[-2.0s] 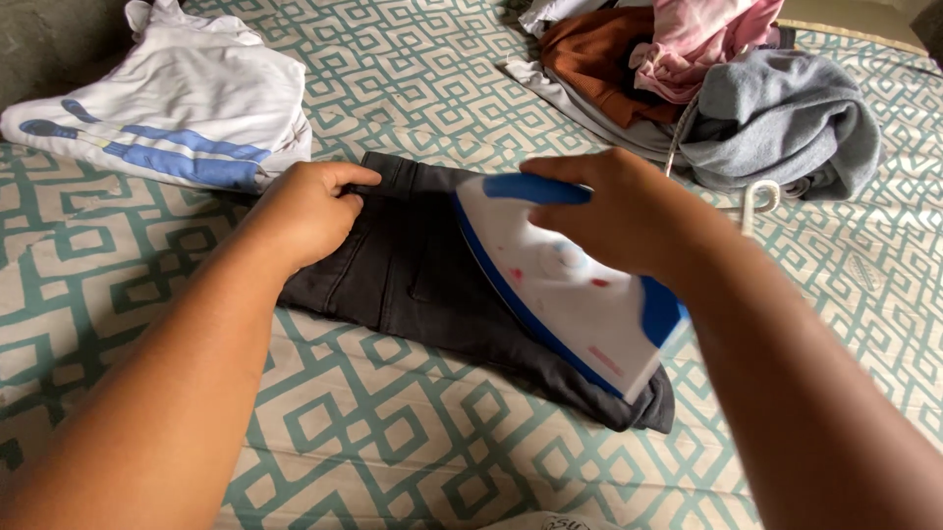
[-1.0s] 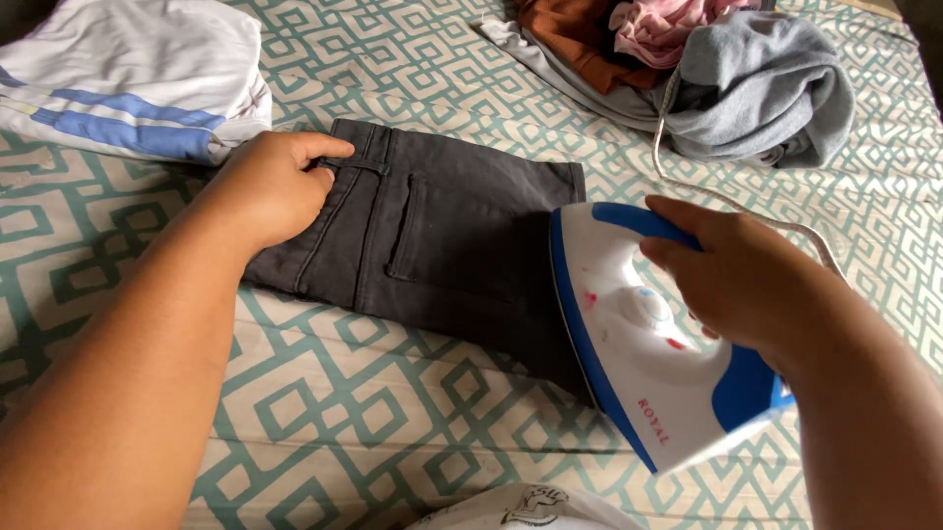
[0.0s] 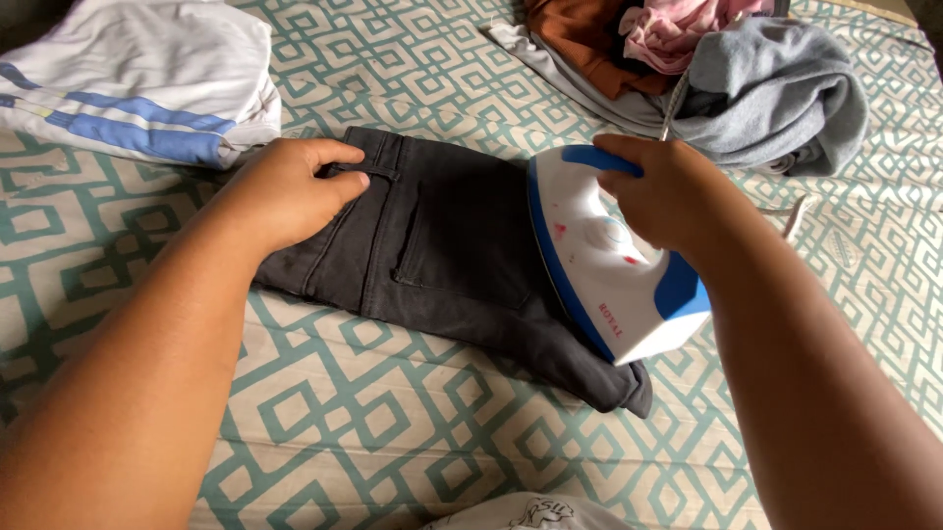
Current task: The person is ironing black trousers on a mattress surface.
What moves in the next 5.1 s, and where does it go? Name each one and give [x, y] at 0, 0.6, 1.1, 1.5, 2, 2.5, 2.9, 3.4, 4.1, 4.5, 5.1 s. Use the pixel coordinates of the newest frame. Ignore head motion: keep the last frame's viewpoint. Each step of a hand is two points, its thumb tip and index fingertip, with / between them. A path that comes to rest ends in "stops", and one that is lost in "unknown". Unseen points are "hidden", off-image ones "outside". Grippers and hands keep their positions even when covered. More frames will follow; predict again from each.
left hand: [364, 184]/[361, 157] [367, 186]/[358, 154] [359, 181]/[354, 150] [328, 169]/[342, 138] [320, 171]/[340, 136] [321, 175]/[344, 136] [333, 173]/[340, 133] [330, 180]/[337, 137] [327, 178]/[335, 134] [322, 174]/[331, 132] [331, 177]/[338, 134]
right hand: [605, 184]/[599, 146] [509, 160]/[493, 114] [489, 142]/[471, 95] [450, 153]/[418, 102] [462, 152]/[432, 104] [474, 158]/[443, 107] [468, 174]/[441, 113] [550, 172]/[556, 147] [577, 151]/[575, 123] [483, 122]/[482, 96] [574, 204]/[565, 177]

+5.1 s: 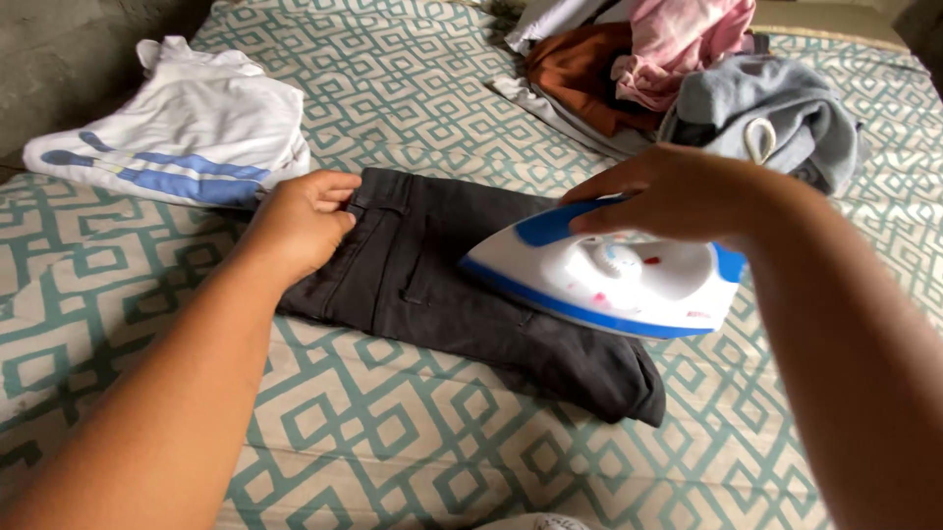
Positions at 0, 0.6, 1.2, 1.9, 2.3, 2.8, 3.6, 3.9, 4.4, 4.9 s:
left hand: [353, 220]/[359, 183] [348, 213]/[354, 183] [339, 261]/[317, 267] stops
right hand: [570, 232]/[562, 209] [586, 279]/[572, 253] [520, 294]/[521, 265] [544, 281]/[536, 249] [686, 302]/[671, 243] [620, 210]/[607, 178] [634, 222]/[620, 189] [673, 268]/[658, 232] [642, 234]/[628, 202] [609, 211]/[592, 181]

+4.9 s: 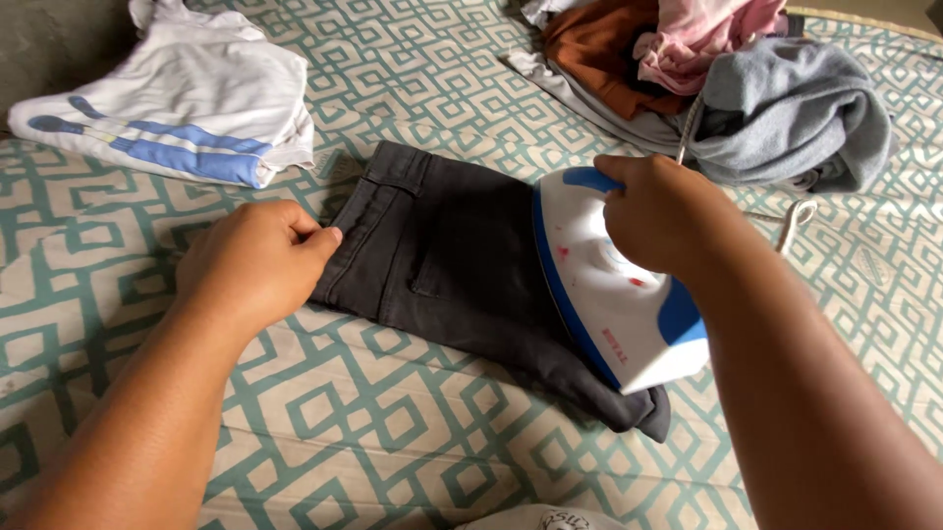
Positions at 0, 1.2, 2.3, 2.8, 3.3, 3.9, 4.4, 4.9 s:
folded black trousers: [474, 272] [474, 272] [474, 272] [474, 272] [478, 278] [534, 301] [513, 306] [510, 357]
left hand: [335, 235]/[314, 249] [339, 235]/[318, 251] [339, 237]/[317, 253] [322, 208]/[305, 246] [349, 170]/[372, 173] [476, 251]/[512, 238] [458, 260]/[498, 242] [455, 267]/[490, 256]
right hand: [615, 199]/[599, 166] [548, 246]/[508, 209] [543, 253]/[500, 212] [526, 251]/[490, 211] [527, 191]/[508, 153] [636, 211]/[619, 181] [607, 232]/[577, 202] [539, 188]/[524, 164]

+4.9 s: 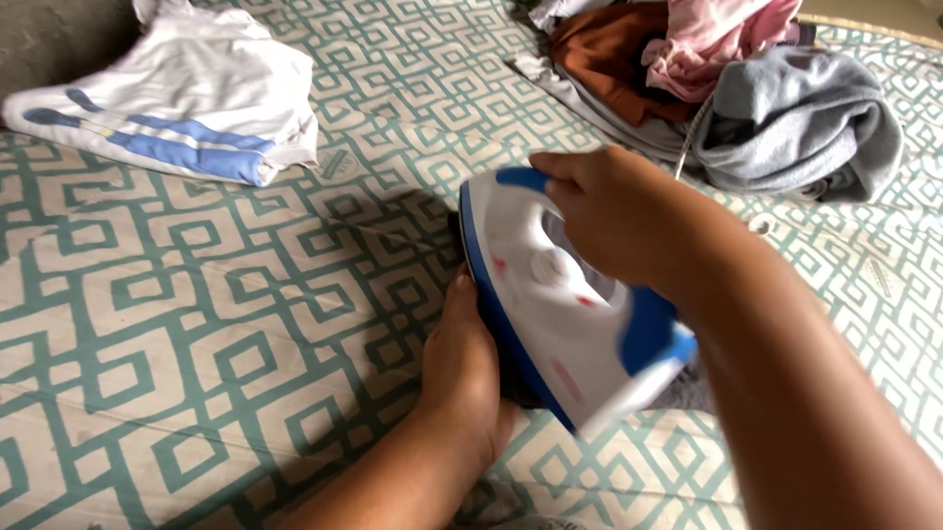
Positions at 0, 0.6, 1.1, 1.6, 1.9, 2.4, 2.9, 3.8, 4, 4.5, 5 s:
folded black trousers: [516, 368] [526, 386] [554, 287] [511, 286] [506, 282] [509, 282] [509, 279] [503, 273] [508, 270] stops
left hand: [460, 273]/[495, 261] [470, 264]/[484, 265] [464, 259]/[481, 201] [376, 240]/[412, 196] [383, 249]/[415, 201] [385, 244]/[413, 200] [382, 243]/[411, 202] stops
right hand: [547, 194]/[532, 169] [540, 203]/[520, 175] [682, 267]/[657, 225] [550, 253]/[526, 206] [589, 245]/[582, 211] [587, 258]/[558, 215] [594, 271]/[554, 220] [628, 269]/[607, 224] [625, 277]/[605, 232] [593, 269]/[571, 223] [586, 264]/[560, 213]

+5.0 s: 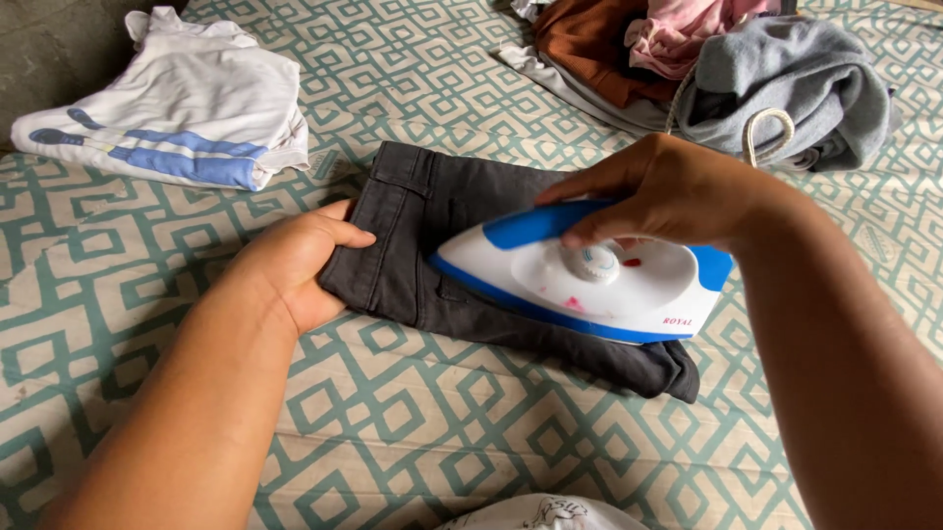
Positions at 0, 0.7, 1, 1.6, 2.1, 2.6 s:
left hand: [368, 233]/[396, 203] [370, 234]/[398, 204] [365, 234]/[394, 202] [369, 236]/[401, 202] [372, 240]/[404, 206] [380, 249]/[408, 201]
right hand: [565, 245]/[539, 196] [585, 213]/[581, 174] [665, 273]/[628, 236] [576, 280]/[543, 228] [561, 344]/[522, 282] [695, 236]/[679, 209]

